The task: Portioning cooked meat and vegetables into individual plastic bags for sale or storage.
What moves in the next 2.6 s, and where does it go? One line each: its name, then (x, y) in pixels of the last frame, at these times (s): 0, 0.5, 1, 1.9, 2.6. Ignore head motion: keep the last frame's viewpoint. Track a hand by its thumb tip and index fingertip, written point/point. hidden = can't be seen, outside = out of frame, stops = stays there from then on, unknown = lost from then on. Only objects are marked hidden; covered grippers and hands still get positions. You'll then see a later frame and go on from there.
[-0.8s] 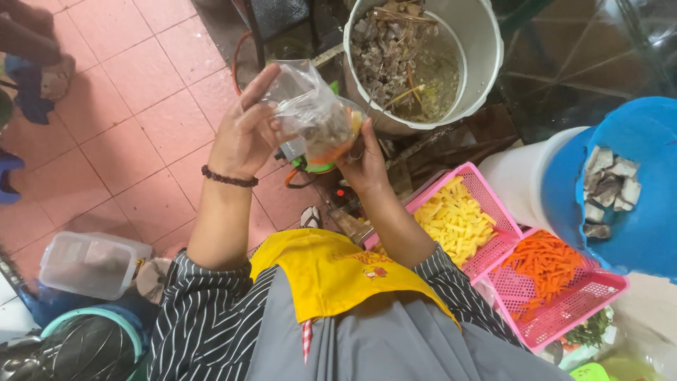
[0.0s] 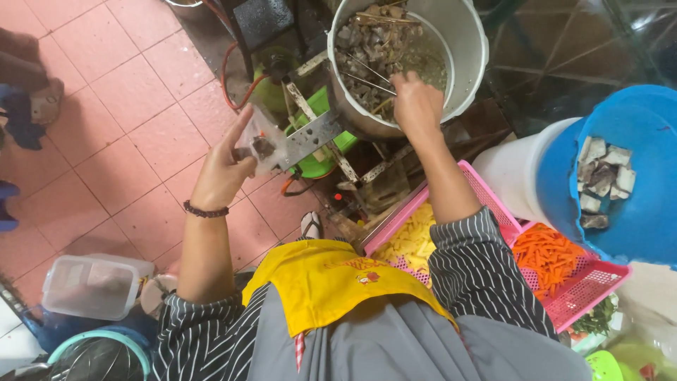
clear plastic bag of food: (261, 143) (272, 143) (316, 133) (299, 117) (364, 81)
metal tongs: (372, 77) (381, 72) (361, 148) (369, 58) hidden
left hand: (248, 166)/(247, 113) (261, 161)/(265, 111) (295, 155)/(317, 104) (278, 136)/(295, 78) (320, 52)/outside
right hand: (396, 95)/(395, 84) (406, 97)/(404, 84) (401, 163)/(393, 154) (389, 91)/(391, 80) (444, 126)/(400, 79)

